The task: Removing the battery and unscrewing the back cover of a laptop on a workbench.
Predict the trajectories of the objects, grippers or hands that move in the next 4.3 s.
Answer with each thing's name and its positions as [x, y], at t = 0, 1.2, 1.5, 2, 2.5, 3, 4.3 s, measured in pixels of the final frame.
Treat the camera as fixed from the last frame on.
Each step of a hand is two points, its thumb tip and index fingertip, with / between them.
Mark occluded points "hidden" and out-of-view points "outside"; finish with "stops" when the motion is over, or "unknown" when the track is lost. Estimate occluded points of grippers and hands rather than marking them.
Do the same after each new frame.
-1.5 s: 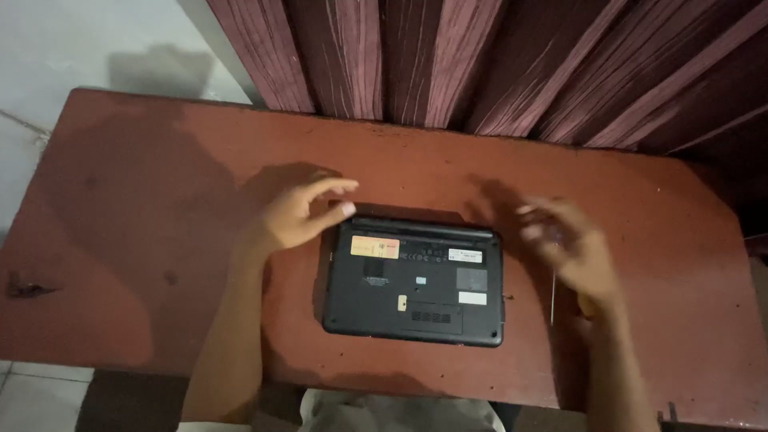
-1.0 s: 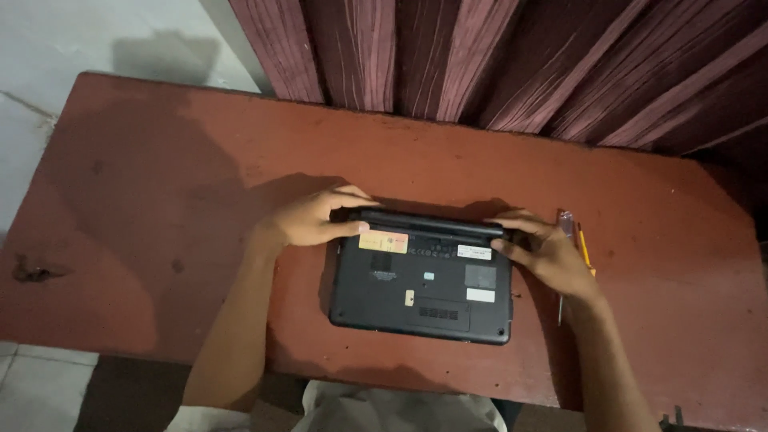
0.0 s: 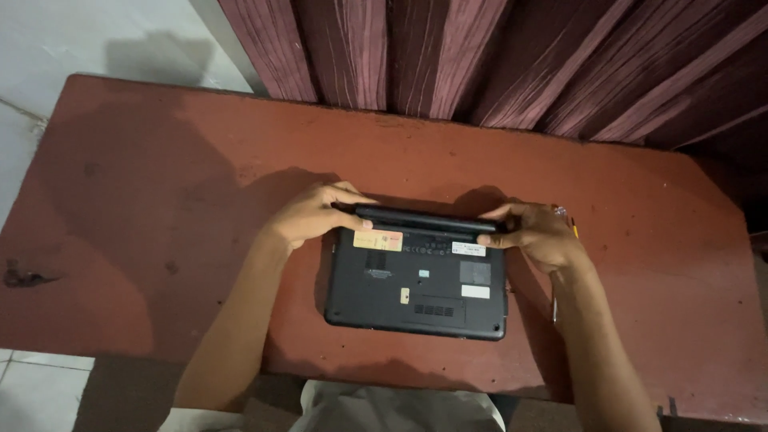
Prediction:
black laptop battery: [426, 220] [426, 218] [431, 212] [429, 198] [423, 135] stops
yellow screwdriver with red cap: [576, 233] [576, 233] [576, 233] [576, 233] [576, 233] [576, 233] [574, 266]
left hand: [371, 233]/[375, 210] [369, 225]/[364, 197] [377, 222]/[369, 194] [379, 207]/[371, 176] [376, 134]/[373, 116] [371, 134]/[372, 117] [371, 268]/[368, 212]
right hand: [475, 247]/[483, 219] [490, 237]/[491, 217] [488, 233]/[495, 213] [481, 212]/[494, 194] [473, 150]/[483, 132] [481, 151]/[489, 132] [566, 262]/[600, 279]

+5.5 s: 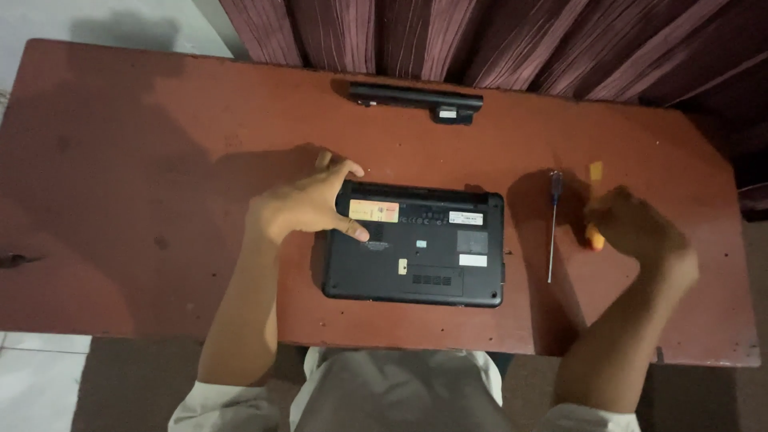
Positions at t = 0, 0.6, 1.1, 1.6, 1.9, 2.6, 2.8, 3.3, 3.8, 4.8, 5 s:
yellow screwdriver with red cap: [595, 216] [549, 249] [512, 257] [513, 258] [519, 253] [497, 269] [498, 273] [507, 274] [502, 276] [499, 275] [507, 273]
left hand: [365, 238]/[359, 178] [473, 274]/[479, 265] [474, 276]/[483, 269] [470, 275]/[481, 271] [475, 273]/[474, 269] [475, 278]/[479, 271] [464, 268]/[481, 248] [295, 207]/[288, 193] [313, 219]/[308, 207] [305, 222]/[300, 212] [304, 223]/[299, 213]
right hand: [593, 209]/[607, 230] [555, 244]/[557, 238] [500, 255]/[512, 235] [490, 258]/[513, 238] [497, 252]/[526, 237] [487, 289]/[517, 253] [497, 277]/[512, 257] [515, 269]/[527, 262] [512, 269]/[521, 263] [494, 266]/[514, 258] [485, 272]/[529, 269]

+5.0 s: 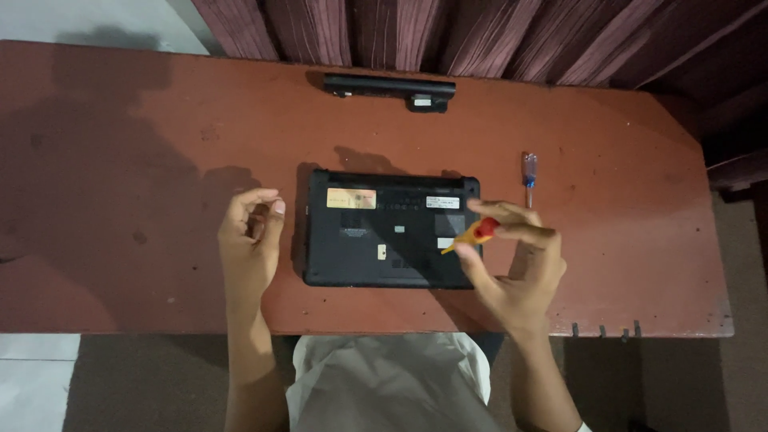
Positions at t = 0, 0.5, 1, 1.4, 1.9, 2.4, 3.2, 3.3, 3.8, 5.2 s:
yellow screwdriver with red cap: [470, 236] [469, 244] [474, 249] [472, 250] [487, 244] [482, 246] [434, 230] [437, 228] [396, 237] [389, 243]
left hand: [280, 206]/[275, 197] [276, 208]/[273, 199] [278, 210]/[274, 201] [277, 211]/[273, 201] [278, 211]/[275, 201] [279, 210]/[277, 201] [389, 293]/[384, 288] [384, 290]/[388, 285] [386, 292]/[391, 282] [385, 290]/[392, 280]
right hand: [452, 240]/[492, 233] [464, 244]/[491, 230] [474, 238]/[497, 235] [459, 244]/[492, 230] [477, 243]/[494, 216] [454, 249]/[460, 239] [425, 232]/[429, 225] [429, 228]/[430, 222] [385, 256]/[387, 202] [392, 239]/[393, 231]

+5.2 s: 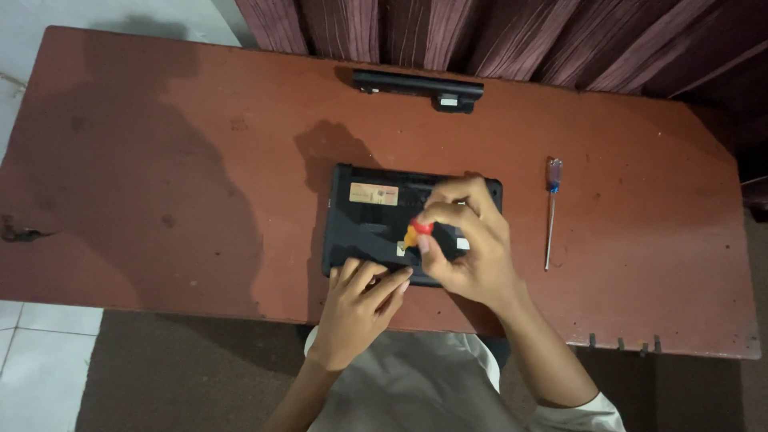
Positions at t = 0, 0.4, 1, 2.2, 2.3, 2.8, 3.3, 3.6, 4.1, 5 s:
yellow screwdriver with red cap: [414, 235] [415, 231] [419, 234] [410, 236] [410, 237] [415, 234] [427, 238] [461, 222] [593, 225] [584, 223]
clear blue-handled screwdriver: [552, 206] [552, 206] [552, 206] [552, 206] [552, 206] [552, 206] [552, 206] [552, 206] [552, 206] [553, 232]
left hand: [403, 284]/[410, 274] [403, 283]/[410, 273] [403, 284]/[411, 274] [402, 281]/[411, 273] [401, 282]/[410, 274] [403, 283]/[409, 275] [417, 275]/[403, 246] [418, 277]/[403, 253] [430, 279]/[415, 253] [452, 295]/[432, 256]
right hand: [418, 231]/[419, 224] [411, 233]/[430, 212] [428, 237]/[422, 224] [409, 243]/[405, 220] [414, 242]/[402, 229] [413, 250]/[421, 230] [405, 252]/[424, 218] [459, 223]/[471, 198] [584, 247]/[604, 252] [532, 244]/[531, 234]

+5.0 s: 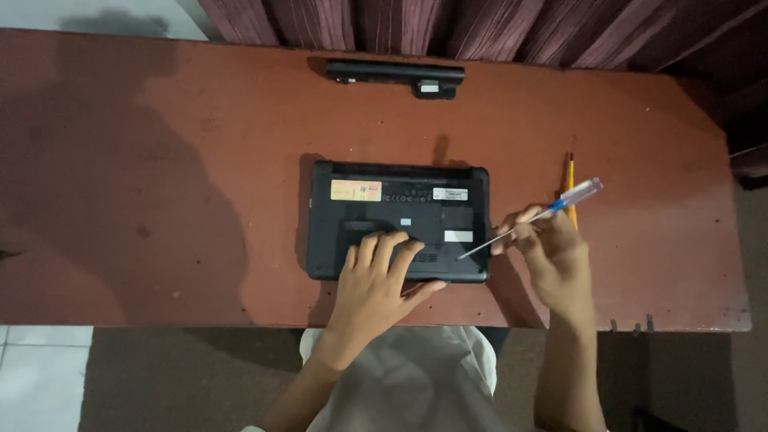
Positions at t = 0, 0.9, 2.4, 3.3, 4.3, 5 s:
clear blue-handled screwdriver: [540, 215] [508, 260] [529, 219] [506, 189] stops
small black laptop cover panel: [431, 256] [431, 256] [424, 260] [433, 217] [373, 97] [374, 99]
left hand: [441, 285]/[419, 247] [442, 283]/[417, 246] [394, 256]/[418, 244] [395, 228]/[387, 200] [362, 246]/[373, 246] [359, 248]/[376, 246]
right hand: [519, 229]/[518, 219] [483, 265]/[493, 246] [523, 227]/[532, 229] [456, 228]/[459, 206] [389, 110]/[390, 99] [389, 110]/[388, 100]

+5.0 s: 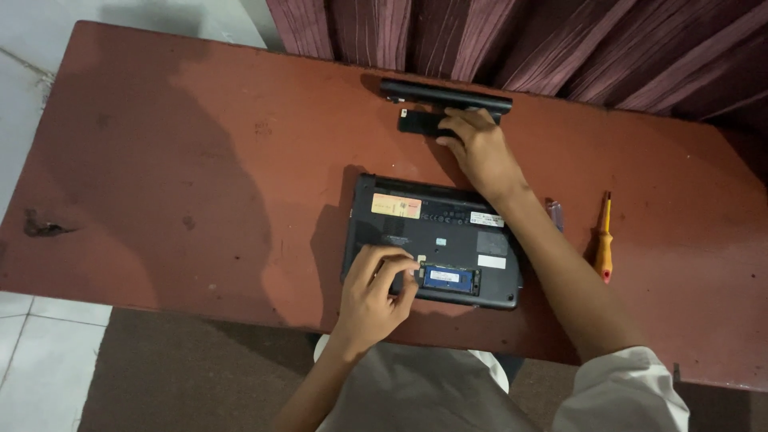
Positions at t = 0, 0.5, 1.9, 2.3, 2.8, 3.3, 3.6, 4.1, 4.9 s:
left hand: [404, 265]/[421, 266] [409, 268]/[424, 271] [431, 299]/[428, 274] [436, 300]/[425, 273] [440, 275]/[432, 267] [431, 275]/[438, 265] [429, 273]/[442, 272] [429, 271]/[449, 272] [433, 271]/[448, 272]
right hand: [438, 134]/[439, 124] [461, 178]/[464, 171] [472, 312]/[477, 286] [465, 312]/[474, 284] [466, 313]/[470, 283] [465, 310]/[474, 282] [464, 308]/[477, 287] [466, 311]/[478, 292] [466, 305]/[483, 283]

